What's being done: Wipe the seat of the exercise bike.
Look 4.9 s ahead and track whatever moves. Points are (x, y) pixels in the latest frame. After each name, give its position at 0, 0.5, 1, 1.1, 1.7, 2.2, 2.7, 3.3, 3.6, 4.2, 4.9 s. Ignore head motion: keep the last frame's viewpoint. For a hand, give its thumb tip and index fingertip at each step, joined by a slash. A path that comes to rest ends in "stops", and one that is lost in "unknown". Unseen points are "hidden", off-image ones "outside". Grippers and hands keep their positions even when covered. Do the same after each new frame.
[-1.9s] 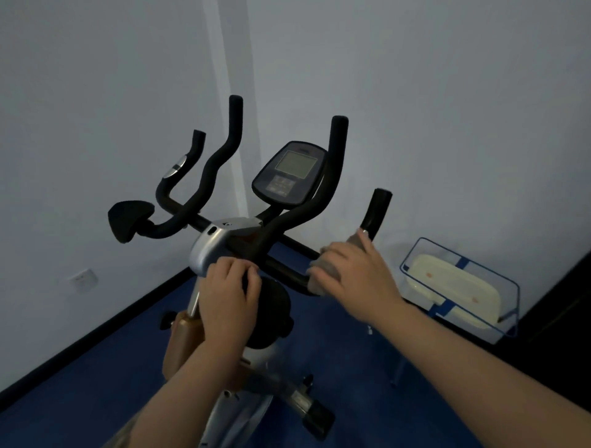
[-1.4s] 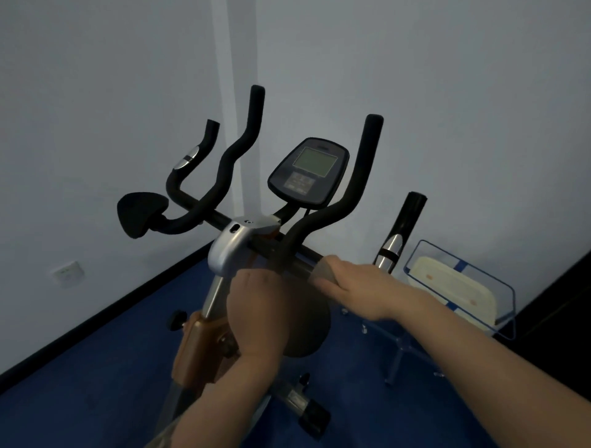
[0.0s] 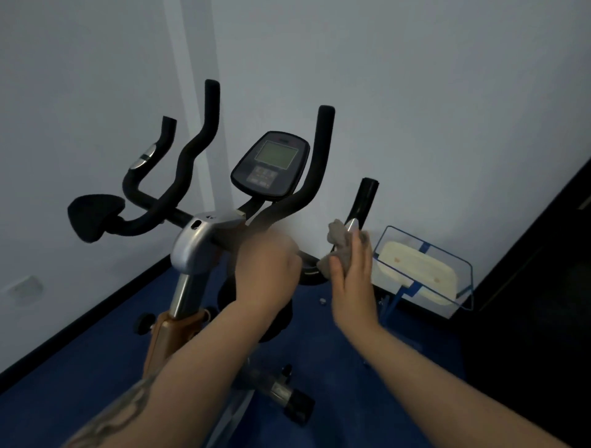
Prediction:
grey cleaning cloth: (338, 247) (353, 213) (353, 190) (351, 203) (287, 272) (276, 258) (264, 258) (286, 268) (278, 260) (267, 251) (323, 253)
left hand: (291, 251)/(295, 250) (289, 251)/(297, 254) (288, 253)/(297, 255) (287, 252)/(296, 255) (232, 267)/(238, 269) (227, 264)/(237, 276) (228, 265)/(238, 279) (229, 266)/(240, 279) (230, 265)/(241, 280) (231, 267)/(242, 277) (255, 266)/(255, 269)
right hand: (331, 255)/(348, 226) (366, 198)/(355, 203) (341, 196)/(347, 180) (339, 207)/(341, 200) (290, 267)/(277, 255) (275, 270)/(276, 259) (255, 253)/(263, 256) (276, 265)/(285, 265) (277, 270)/(279, 258) (258, 251)/(269, 251) (326, 251)/(315, 243)

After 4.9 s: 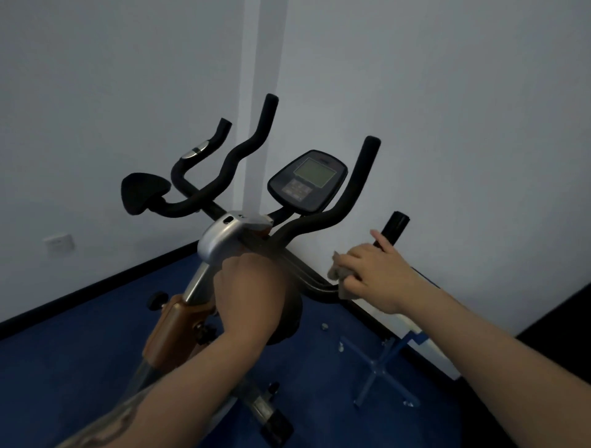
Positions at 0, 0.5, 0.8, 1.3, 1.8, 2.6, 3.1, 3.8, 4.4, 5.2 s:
grey cleaning cloth: (341, 274) (352, 261) (375, 235) (396, 212) (388, 229) (302, 278) (283, 269) (351, 270) (326, 293) (391, 210)
left hand: (274, 271)/(273, 274) (311, 265)/(311, 275) (306, 266)/(305, 281) (303, 265)/(302, 278) (303, 264)/(302, 278) (258, 263)/(261, 254) (267, 260)/(267, 259) (278, 261)/(280, 259) (295, 258)/(300, 266) (294, 258)/(300, 266)
right hand: (344, 273)/(335, 263) (351, 278)/(344, 266) (380, 247)/(374, 238) (387, 215)/(407, 204) (393, 224)/(408, 225) (303, 296)/(299, 279) (282, 264)/(286, 264) (353, 263)/(344, 255) (331, 293)/(325, 285) (396, 205)/(396, 208)

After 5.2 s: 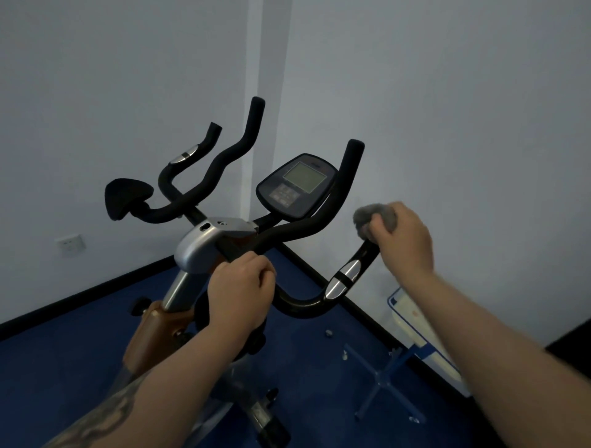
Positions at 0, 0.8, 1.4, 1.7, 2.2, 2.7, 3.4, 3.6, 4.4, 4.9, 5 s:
grey cleaning cloth: (373, 219) (356, 256) (310, 299) (270, 287) (271, 281) (258, 277) (229, 240) (228, 239) (227, 249) (235, 256) (266, 280)
left hand: (265, 269)/(271, 277) (265, 271)/(272, 278) (263, 270)/(270, 277) (251, 271)/(258, 275) (222, 274)/(227, 289) (221, 277)/(225, 291) (201, 276)/(213, 292) (202, 276)/(215, 291) (201, 280)/(218, 294) (200, 277)/(215, 292) (202, 278)/(215, 290)
right hand: (377, 214)/(379, 217) (328, 269)/(342, 250) (304, 288)/(308, 284) (274, 290)/(279, 279) (259, 296)/(269, 290) (259, 277)/(260, 267) (221, 247)/(230, 249) (217, 249)/(232, 242) (225, 248)/(239, 237) (235, 276)/(239, 270) (264, 295)/(260, 293)

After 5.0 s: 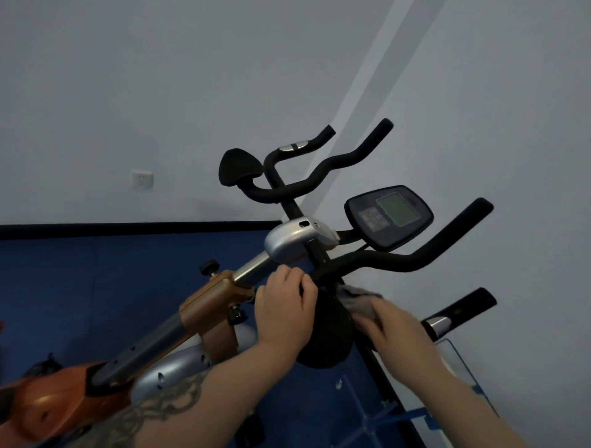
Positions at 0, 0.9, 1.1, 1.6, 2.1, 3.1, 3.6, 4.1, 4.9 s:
grey cleaning cloth: (358, 301) (358, 302) (350, 249) (332, 245) (333, 246) (353, 294) (374, 316) (395, 313) (416, 320)
left hand: (305, 276)/(308, 290) (327, 287)/(322, 296) (312, 277)/(305, 299) (313, 279)/(304, 301) (312, 279)/(305, 301) (336, 290)/(333, 291) (335, 286)/(338, 287) (347, 297)/(350, 299) (354, 306)/(359, 310)
right hand: (353, 315)/(348, 311) (351, 306)/(360, 300) (343, 244)/(345, 236) (330, 255)/(323, 233) (332, 253)/(326, 236) (341, 296)/(354, 298) (369, 323)/(377, 302) (388, 319)/(400, 304) (409, 328)/(428, 305)

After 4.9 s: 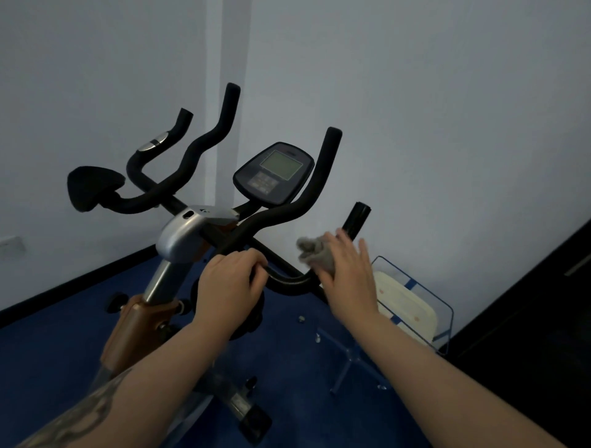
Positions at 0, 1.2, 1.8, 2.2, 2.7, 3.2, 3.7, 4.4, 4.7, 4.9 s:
grey cleaning cloth: (316, 253) (353, 195) (357, 192) (331, 221) (285, 273) (255, 264) (248, 254) (329, 238) (350, 230) (360, 235)
left hand: (257, 267)/(263, 269) (257, 266)/(261, 268) (259, 262)/(262, 268) (258, 265)/(262, 270) (241, 258)/(246, 259) (228, 255)/(233, 256) stops
right hand: (313, 262)/(321, 236) (352, 197)/(351, 197) (355, 186)/(356, 187) (328, 226)/(332, 220) (283, 276)/(278, 266) (251, 264)/(263, 256) (239, 258)/(243, 251) (324, 253)/(331, 223) (344, 234)/(364, 225) (360, 238)/(361, 238)

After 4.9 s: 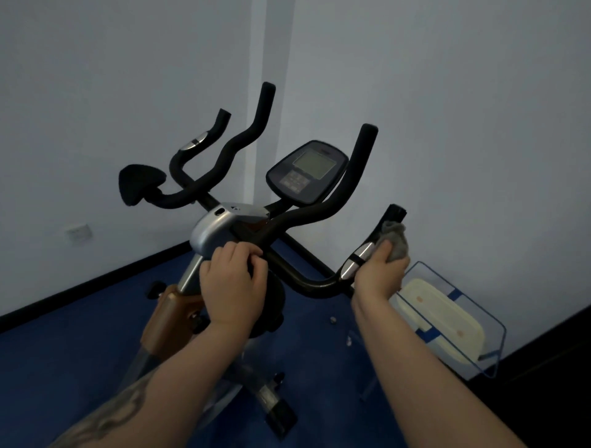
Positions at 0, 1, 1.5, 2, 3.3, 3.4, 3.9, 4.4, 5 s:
grey cleaning cloth: (393, 240) outside outside hidden outside outside outside outside outside
left hand: (254, 256)/(259, 257) outside outside unknown
right hand: (393, 244)/(394, 244) outside/(223, 425) outside unknown

